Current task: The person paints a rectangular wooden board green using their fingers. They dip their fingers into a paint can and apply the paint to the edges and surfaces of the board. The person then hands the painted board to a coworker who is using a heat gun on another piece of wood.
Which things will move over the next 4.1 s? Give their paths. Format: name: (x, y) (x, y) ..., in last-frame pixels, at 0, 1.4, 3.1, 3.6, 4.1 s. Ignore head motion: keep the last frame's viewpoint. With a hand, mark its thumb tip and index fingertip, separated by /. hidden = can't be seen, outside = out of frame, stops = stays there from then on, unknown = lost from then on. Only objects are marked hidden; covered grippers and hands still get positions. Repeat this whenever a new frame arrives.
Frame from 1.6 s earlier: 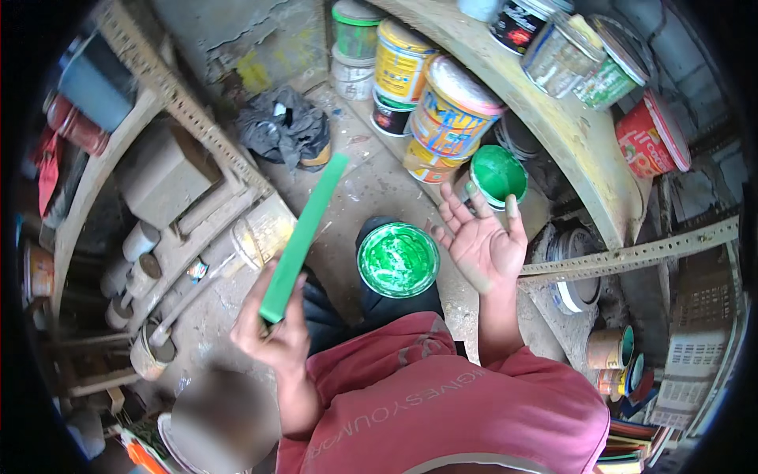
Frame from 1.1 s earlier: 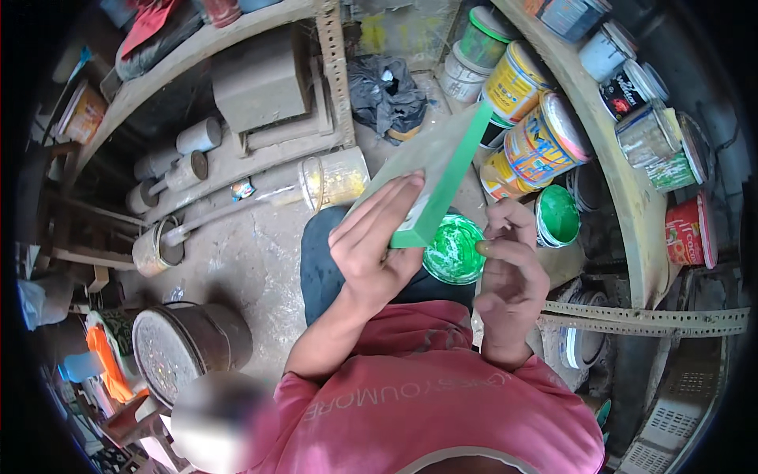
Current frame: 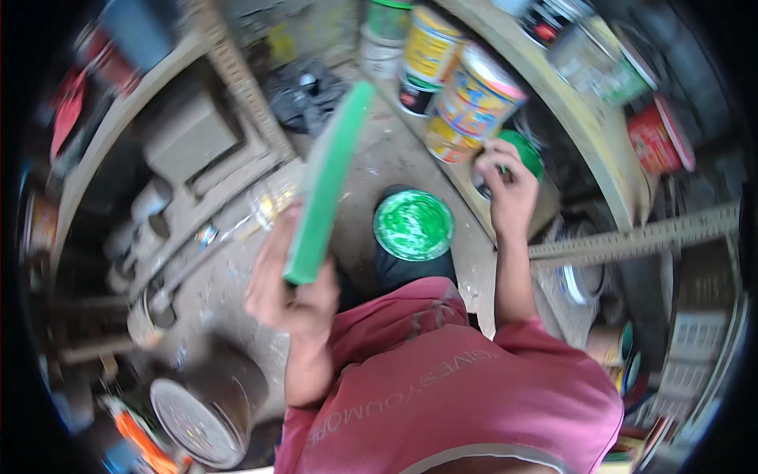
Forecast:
wooden board with green edges: (324, 180) (323, 207) (326, 202) (326, 206) (319, 203)
left hand: (310, 233)/(291, 211) (305, 252)/(289, 249) (305, 246)/(291, 242) (307, 247)/(292, 242) (297, 247)/(284, 241)
right hand: (474, 168)/(483, 158) (495, 183)/(494, 178) (507, 179)/(503, 171) (506, 172)/(506, 169) (517, 174)/(525, 178)

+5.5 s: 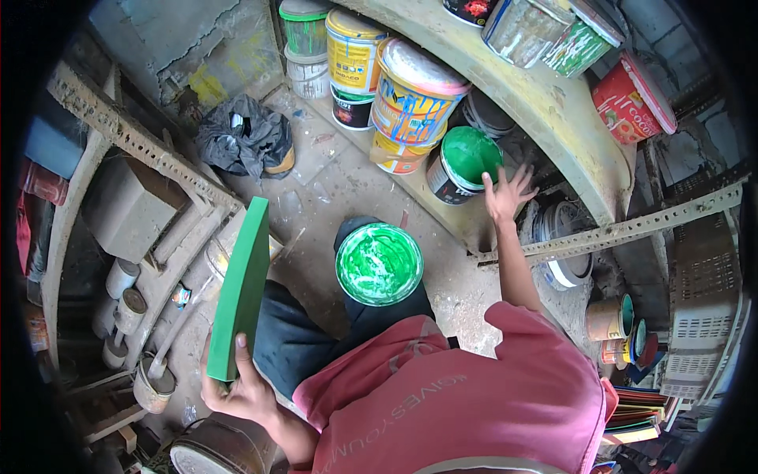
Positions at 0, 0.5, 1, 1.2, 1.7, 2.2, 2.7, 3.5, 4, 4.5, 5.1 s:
wooden board with green edges: (242, 287) (243, 290) (243, 291) (242, 295) (237, 287) (216, 292) (180, 330) (172, 340) stops
left hand: (235, 337)/(217, 331) (238, 340)/(219, 333) (242, 340)/(223, 334) (241, 344)/(223, 337) (237, 338)/(215, 330) (233, 328)/(208, 312) (215, 351)/(182, 337) (216, 367)/(183, 344) (217, 360)/(180, 340) (215, 364)/(175, 349) (217, 363)/(175, 347)
right hand: (477, 177)/(495, 169) (476, 178)/(493, 170) (475, 179)/(492, 172) (476, 180)/(495, 168) (521, 172)/(479, 159) (335, 395)/(311, 321) (260, 443)/(245, 378) (257, 454)/(231, 389) (282, 464)/(242, 411) (289, 471)/outside outside/(242, 472)

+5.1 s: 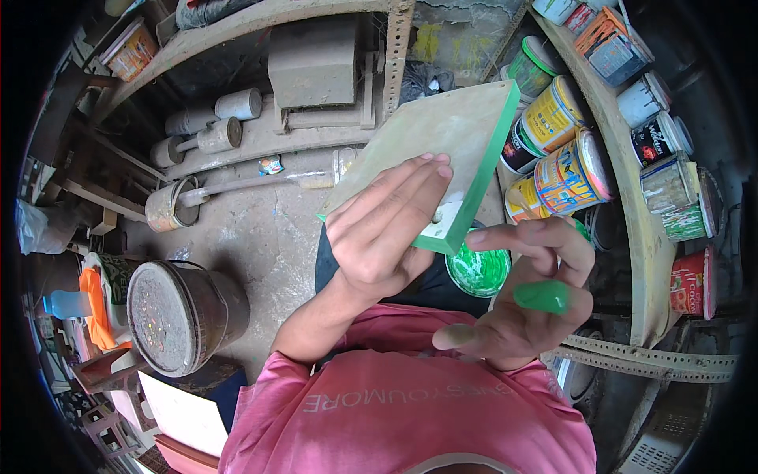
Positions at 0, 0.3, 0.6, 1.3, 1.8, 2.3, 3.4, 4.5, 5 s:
wooden board with green edges: (429, 164) (429, 165) (436, 164) (435, 174) (413, 174) (420, 168) (421, 163) (375, 224) (385, 227)
left hand: (435, 213)/(437, 172) (437, 215)/(439, 172) (430, 201)/(428, 171) (425, 209)/(419, 175) (434, 216)/(435, 175) (435, 213)/(446, 172) (443, 198)/(461, 156) (410, 242)/(425, 203) (406, 245)/(414, 211)
right hand: (418, 340)/(519, 277) (416, 338)/(513, 273) (432, 349)/(540, 273) (413, 386)/(471, 295) (429, 360)/(486, 244) (465, 376)/(526, 276) (495, 363)/(564, 278) (475, 341)/(537, 248) (517, 353)/(572, 220)

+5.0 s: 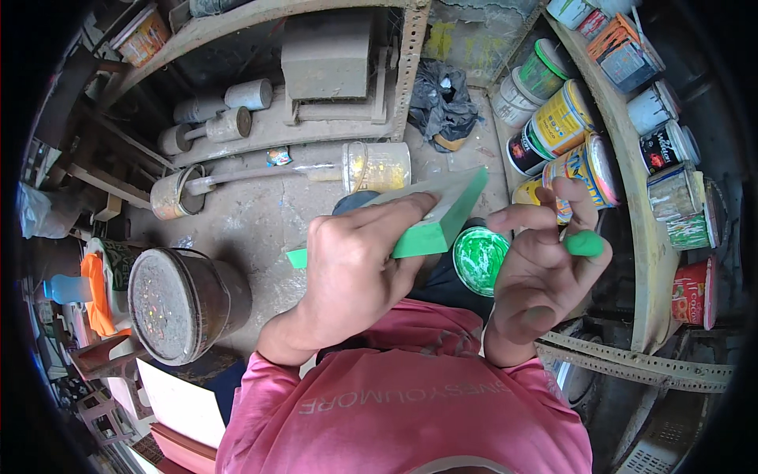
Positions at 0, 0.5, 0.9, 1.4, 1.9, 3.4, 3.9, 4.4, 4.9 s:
wooden board with green edges: (400, 219) (405, 223) (410, 224) (416, 219) (410, 219) (412, 220) (422, 228) (406, 211) (396, 212)
round paint can lid with green underside: (482, 261) (482, 261) (482, 261) (482, 261) (482, 261) (482, 261) (482, 261) (581, 253) (605, 252)
left hand: (420, 238)/(431, 204) (422, 250)/(430, 208) (423, 251)/(429, 210) (421, 250)/(433, 210) (426, 248)/(441, 209) (379, 246)/(372, 212) (379, 256)/(371, 219) (353, 239)/(347, 204) (349, 235)/(343, 202)
right hand: (529, 350)/(587, 220) (481, 378)/(573, 235) (486, 375)/(580, 229) (494, 365)/(584, 219) (509, 367)/(597, 217) (530, 275)/(532, 277) (515, 283)/(524, 280) (572, 288)/(587, 283) (570, 271)/(586, 262)

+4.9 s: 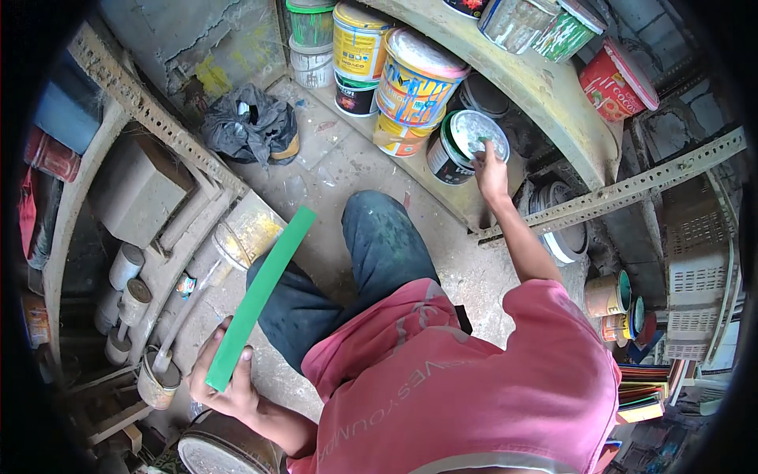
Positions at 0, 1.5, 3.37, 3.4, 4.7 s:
wooden board with green edges: (257, 296) (276, 276) (290, 280) stops
round paint can lid with green underside: (480, 136) (465, 132) (470, 127) (470, 127) (464, 135)
left hand: (242, 349)/(216, 332) (257, 324)/(231, 305) (273, 324)/(248, 306) (273, 325)/(248, 307) (280, 323)/(257, 303)
right hand: (475, 162)/(482, 143) (458, 147)/(493, 124) (465, 151)/(468, 130) (464, 150)/(468, 129) (463, 140)/(487, 116)

